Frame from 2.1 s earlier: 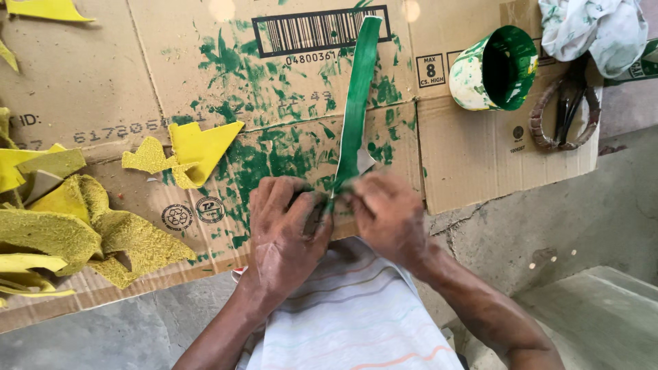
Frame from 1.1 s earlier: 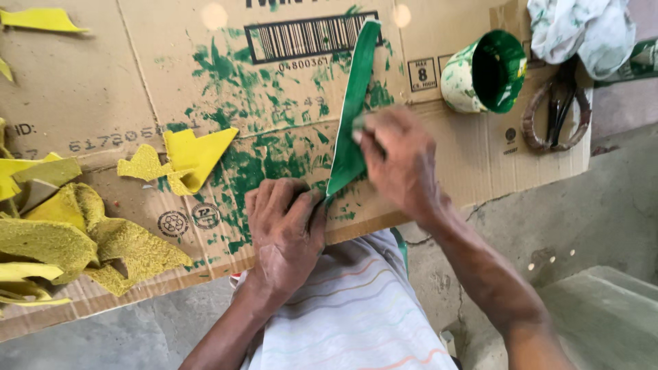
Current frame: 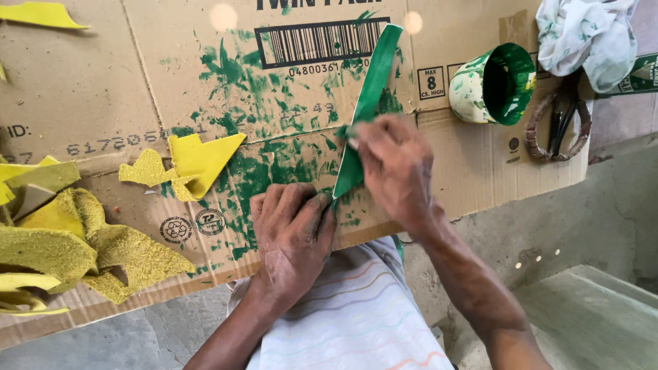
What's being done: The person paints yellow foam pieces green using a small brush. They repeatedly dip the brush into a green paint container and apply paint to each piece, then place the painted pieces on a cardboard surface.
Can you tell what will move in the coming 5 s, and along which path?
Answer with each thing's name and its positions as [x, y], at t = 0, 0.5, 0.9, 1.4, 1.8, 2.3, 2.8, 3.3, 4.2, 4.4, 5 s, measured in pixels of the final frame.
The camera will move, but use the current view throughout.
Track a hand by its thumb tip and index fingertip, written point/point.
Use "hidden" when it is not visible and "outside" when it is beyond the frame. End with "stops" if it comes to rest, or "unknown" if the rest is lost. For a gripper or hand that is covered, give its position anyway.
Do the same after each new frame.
long green-painted foam strip: [365, 109] [363, 109] [364, 113] [377, 55] [384, 65] [376, 112] [369, 113] [364, 115] [355, 115] [352, 123] [335, 113]
small green paint-soaked dauber: [350, 134] [417, 5] [358, 193] [383, 129] [405, 143] [360, 173] [376, 148] [383, 140] outside outside [382, 89]
left hand: [330, 211]/[326, 196] [330, 212]/[323, 196] [335, 217]/[323, 193] [342, 208]/[322, 175] [355, 149]/[349, 137] [328, 203]/[330, 184] [321, 206]/[323, 184] [320, 205]/[320, 188] [316, 212]/[313, 198] [317, 226]/[286, 189] [318, 158]/[317, 114]
right hand: [357, 139]/[353, 131] [419, 34]/[424, 36] [364, 200]/[368, 191] [391, 135]/[397, 124] [405, 150]/[417, 139] [367, 180]/[370, 170] [382, 155]/[386, 147] [383, 147]/[387, 139] [410, 1]/outside outside [382, 97]/[396, 84]

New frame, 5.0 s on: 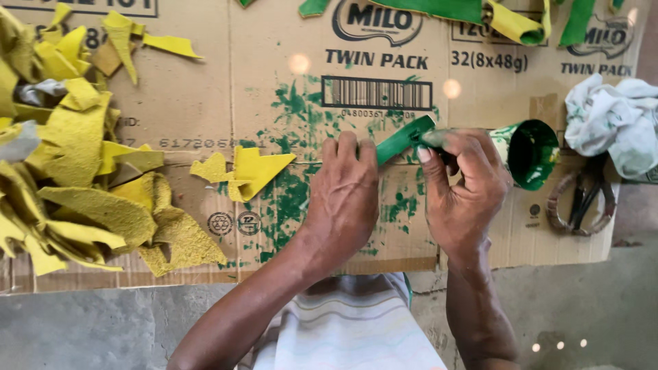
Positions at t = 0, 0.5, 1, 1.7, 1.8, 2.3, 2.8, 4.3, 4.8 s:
long green-painted foam strip: [380, 153] [286, 87] outside [221, 24] stops
notched triangular yellow foam piece: [257, 170] [257, 170] [257, 170] [257, 170] [257, 170] [354, 176] [374, 176] [367, 184] [368, 183]
small green paint-soaked dauber: [422, 140] [387, 140] [371, 139] [374, 162] [376, 169] [401, 186] [413, 167] [409, 158] [409, 158]
left hand: [359, 187]/[365, 152] [284, 90]/[297, 81] outside [196, 124]/[190, 103] [237, 172]/[226, 139] [325, 164]/[325, 147] [350, 192]/[366, 163] [351, 274]/[368, 240] [366, 241]/[377, 214]
right hand: [421, 146]/[433, 137] [389, 145]/[403, 136] [375, 146]/[384, 135] [380, 169]/[391, 161] [379, 174]/[390, 166] [404, 190]/[415, 182] [418, 171]/[421, 160] [418, 159]/[415, 150] [418, 159]/[416, 152]

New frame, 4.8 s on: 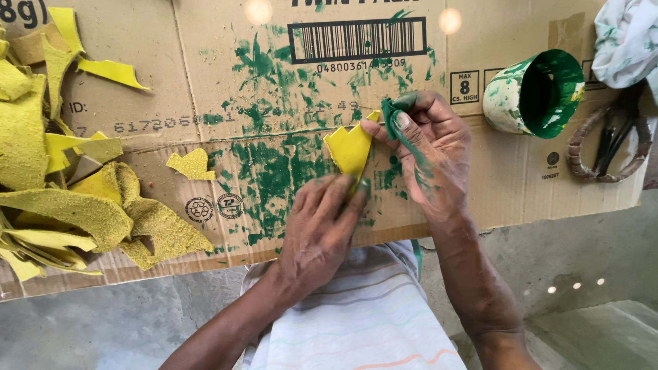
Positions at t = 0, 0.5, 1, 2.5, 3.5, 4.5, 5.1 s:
notched triangular yellow foam piece: [351, 148] [349, 136] [357, 142] [383, 128] [373, 131] [346, 134] [343, 136]
small green paint-soaked dauber: [393, 115] [407, 121] [403, 122] [536, 88] [428, 141] [370, 136] [360, 129]
left hand: [352, 214]/[362, 183] [361, 192]/[366, 133] [356, 174]/[347, 165] [360, 160]/[370, 130] [358, 185]/[359, 139] [345, 194]/[321, 124] [347, 193]/[315, 124]
right hand: [404, 116]/[401, 106] [420, 124]/[416, 112] [410, 125]/[409, 113] [545, 86]/[544, 87] [437, 146]/[446, 139] [377, 131]/[385, 122] [363, 138]/[365, 124]

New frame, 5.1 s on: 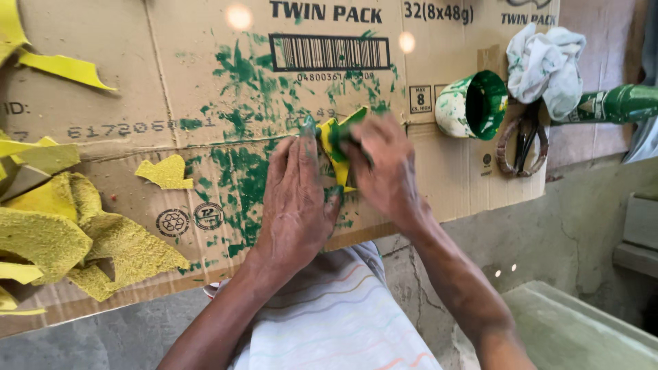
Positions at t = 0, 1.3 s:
small green paint-soaked dauber: [342, 137] [340, 151]

